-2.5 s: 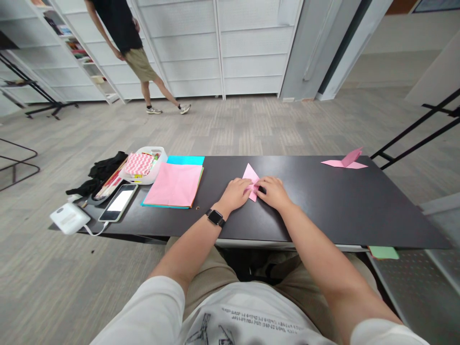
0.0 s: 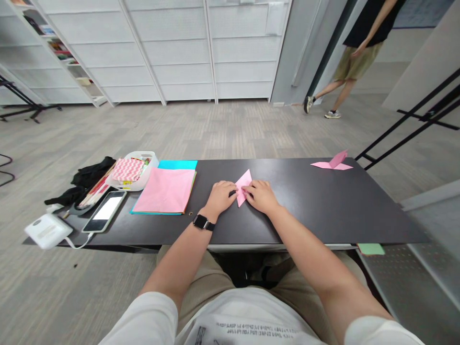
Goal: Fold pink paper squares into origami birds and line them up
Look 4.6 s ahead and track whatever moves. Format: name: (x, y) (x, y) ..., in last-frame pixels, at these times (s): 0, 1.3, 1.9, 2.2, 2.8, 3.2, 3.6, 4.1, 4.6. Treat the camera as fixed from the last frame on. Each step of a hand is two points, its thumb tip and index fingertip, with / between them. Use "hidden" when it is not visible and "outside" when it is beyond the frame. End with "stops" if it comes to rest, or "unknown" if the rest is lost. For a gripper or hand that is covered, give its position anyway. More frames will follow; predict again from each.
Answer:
right hand: (245, 193)/(242, 190) (244, 195)/(241, 190) (250, 189)/(248, 188) (249, 191)/(247, 189) (249, 191)/(248, 186) (249, 190)/(247, 189) (252, 194)/(247, 194) (249, 194)/(246, 193) (255, 192)/(249, 190)

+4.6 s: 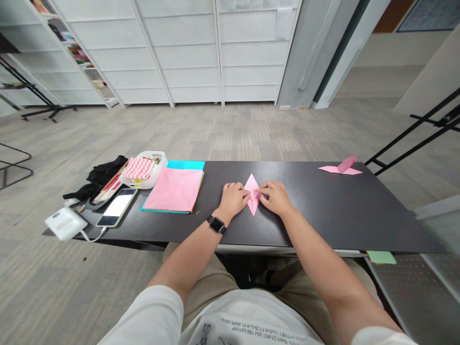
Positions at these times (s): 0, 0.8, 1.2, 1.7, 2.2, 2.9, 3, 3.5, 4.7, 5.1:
left hand: (250, 196)/(250, 195) (247, 199)/(250, 191) (247, 198)/(248, 190) (249, 197)/(248, 190) (245, 196)/(249, 193) (250, 202)/(249, 191) (250, 202)/(249, 191) (245, 199)/(247, 196) (243, 190)/(246, 189) (239, 192)/(245, 188)

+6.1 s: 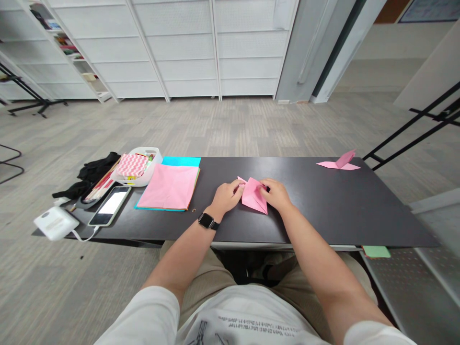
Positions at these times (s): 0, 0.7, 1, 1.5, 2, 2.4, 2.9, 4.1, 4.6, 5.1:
partly folded pink origami paper: (254, 195) (252, 195) (251, 194) (246, 190) (248, 186) (249, 185) (251, 183) (248, 182) (254, 180) (255, 182)
left hand: (243, 187)/(246, 185) (242, 188)/(246, 178) (240, 187)/(243, 174) (236, 187)/(240, 183) (232, 187)/(238, 185) (233, 188)/(235, 188) (247, 194)/(254, 194) (247, 199)/(252, 194) (250, 201)/(257, 193) (236, 186)/(238, 184)
right hand: (260, 188)/(255, 188) (257, 187)/(254, 186) (257, 185)/(255, 181) (250, 203)/(248, 198) (264, 190)/(262, 190) (265, 187)/(265, 188) (263, 186)/(263, 188) (264, 187)/(262, 190) (259, 188)/(255, 190) (260, 189)/(257, 190)

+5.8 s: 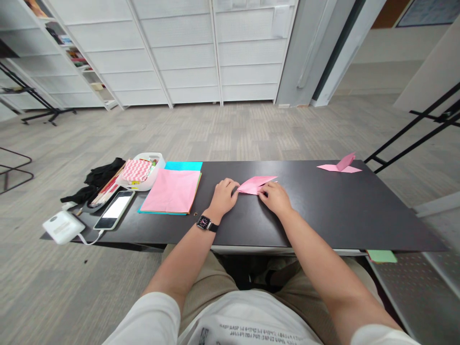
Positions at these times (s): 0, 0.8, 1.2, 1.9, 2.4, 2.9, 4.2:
partly folded pink origami paper: (254, 185) (255, 185) (253, 186) (249, 191) (247, 193) (249, 193) (248, 185)
left hand: (238, 191)/(240, 189) (241, 197)/(243, 199) (232, 187)/(233, 195) (241, 194)/(243, 191) (243, 194)/(244, 193) (243, 195)/(245, 195) (249, 202)/(251, 194)
right hand: (260, 193)/(259, 195) (260, 192)/(259, 194) (255, 193)/(259, 195) (256, 193)/(251, 193) stops

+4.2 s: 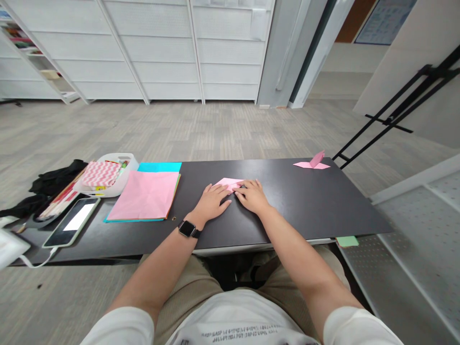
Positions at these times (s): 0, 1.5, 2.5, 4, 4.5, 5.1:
left hand: (230, 201)/(233, 193) (227, 198)/(230, 195) (223, 196)/(223, 190) (225, 193)/(225, 194) (225, 193)/(225, 193) (221, 194)/(229, 194)

